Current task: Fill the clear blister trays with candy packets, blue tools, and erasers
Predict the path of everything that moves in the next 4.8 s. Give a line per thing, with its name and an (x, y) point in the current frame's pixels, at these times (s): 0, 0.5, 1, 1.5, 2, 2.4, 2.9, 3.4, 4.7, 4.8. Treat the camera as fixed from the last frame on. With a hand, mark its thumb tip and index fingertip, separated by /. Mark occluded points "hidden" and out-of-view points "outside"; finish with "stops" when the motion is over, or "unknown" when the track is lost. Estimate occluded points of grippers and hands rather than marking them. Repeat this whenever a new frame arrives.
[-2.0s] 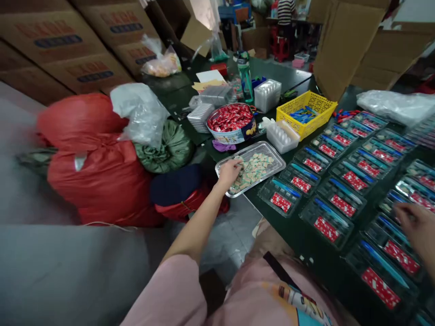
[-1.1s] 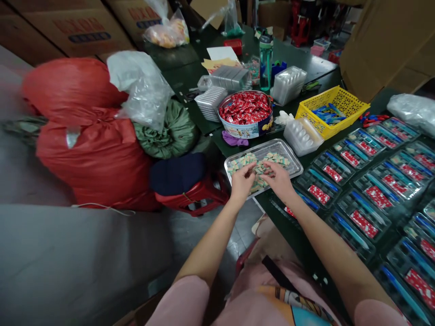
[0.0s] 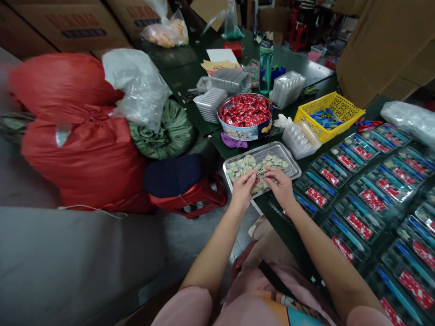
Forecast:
small beige and green eraser: (261, 173) (260, 176) (262, 179) (265, 178) (265, 179) (264, 181) (266, 181) (265, 181) (267, 186) (267, 186)
right hand: (266, 178)/(263, 177) (264, 182)/(261, 180) (267, 183)/(266, 181) (269, 180)/(267, 175) (270, 181)/(269, 177) (268, 182)/(268, 179) (269, 183)/(270, 180) (268, 184)/(267, 181) (270, 184)/(270, 184) (270, 184)/(270, 184)

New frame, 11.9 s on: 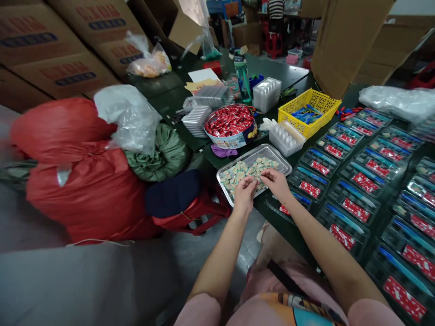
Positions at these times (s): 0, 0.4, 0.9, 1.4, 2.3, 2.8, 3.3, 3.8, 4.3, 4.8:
small beige and green eraser: (258, 178) (260, 177) (256, 181) (256, 182) (258, 182) (275, 188) (388, 248) outside outside outside
left hand: (258, 181)/(253, 179) (255, 181)/(250, 179) (255, 181)/(250, 179) (255, 182)/(250, 181) (258, 185)/(254, 177) (277, 191)/(273, 184) (355, 234)/(350, 225) (373, 234)/(366, 225) (371, 229)/(365, 221) (365, 223)/(358, 214)
right hand: (261, 178)/(260, 176) (262, 175)/(262, 173) (258, 181)/(257, 179) (257, 183)/(257, 179) (262, 185)/(259, 183) (277, 195)/(277, 188) (390, 253)/(385, 245) outside outside outside

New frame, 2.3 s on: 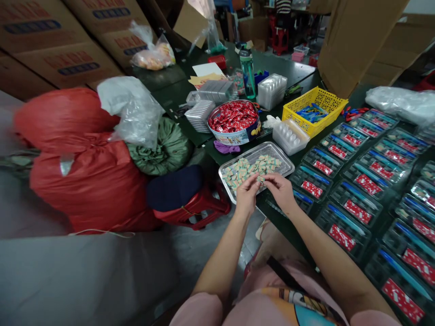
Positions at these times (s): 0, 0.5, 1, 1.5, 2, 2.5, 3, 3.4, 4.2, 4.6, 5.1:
small beige and green eraser: (261, 179) (280, 187) (414, 262) outside outside outside outside hidden hidden hidden hidden
left hand: (261, 183)/(257, 174) (280, 189)/(276, 182) (357, 235)/(353, 227) (376, 237)/(369, 227) (373, 231)/(367, 222) (367, 225)/(361, 216) (364, 224)/(358, 216) (345, 211)/(341, 204) (247, 185)/(246, 179) (254, 185)/(253, 179) (258, 179)/(257, 174)
right hand: (265, 182)/(262, 180) (280, 193)/(280, 186) (393, 256)/(387, 248) outside outside outside outside outside (305, 185)/(302, 184) (265, 178)/(265, 172) (271, 170)/(268, 169)

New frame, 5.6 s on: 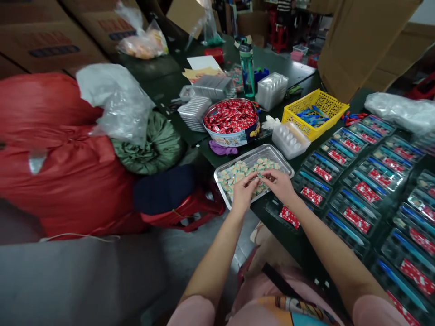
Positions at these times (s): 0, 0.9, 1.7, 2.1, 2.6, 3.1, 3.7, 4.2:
small beige and green eraser: (260, 176) (252, 176) (261, 178) (262, 180) (257, 173) (294, 167) (372, 157) (368, 159)
left hand: (259, 179)/(257, 172) (250, 177)/(247, 175) (257, 180)/(255, 176) (258, 182)/(256, 177) (251, 176)/(245, 171) (284, 172)/(277, 166) (286, 175)/(280, 171) (285, 174)/(280, 171)
right hand: (261, 179)/(259, 177) (263, 175)/(262, 171) (265, 179)/(264, 176) (265, 183)/(261, 179) (264, 173)/(261, 169) (284, 171)/(282, 166) (370, 160)/(367, 157) (368, 161)/(361, 160)

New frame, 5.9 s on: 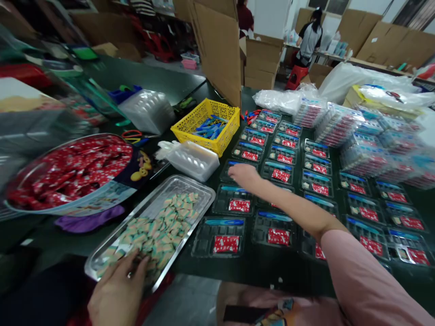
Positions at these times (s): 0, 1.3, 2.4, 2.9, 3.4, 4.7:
small beige and green eraser: hidden (160, 250) (157, 250) (171, 234) (264, 169) (266, 175)
right hand: (232, 175)/(232, 177) (167, 245)/(164, 239) (167, 251)/(152, 245) (172, 240)/(162, 237) (264, 170)/(262, 171) (268, 173)/(266, 174)

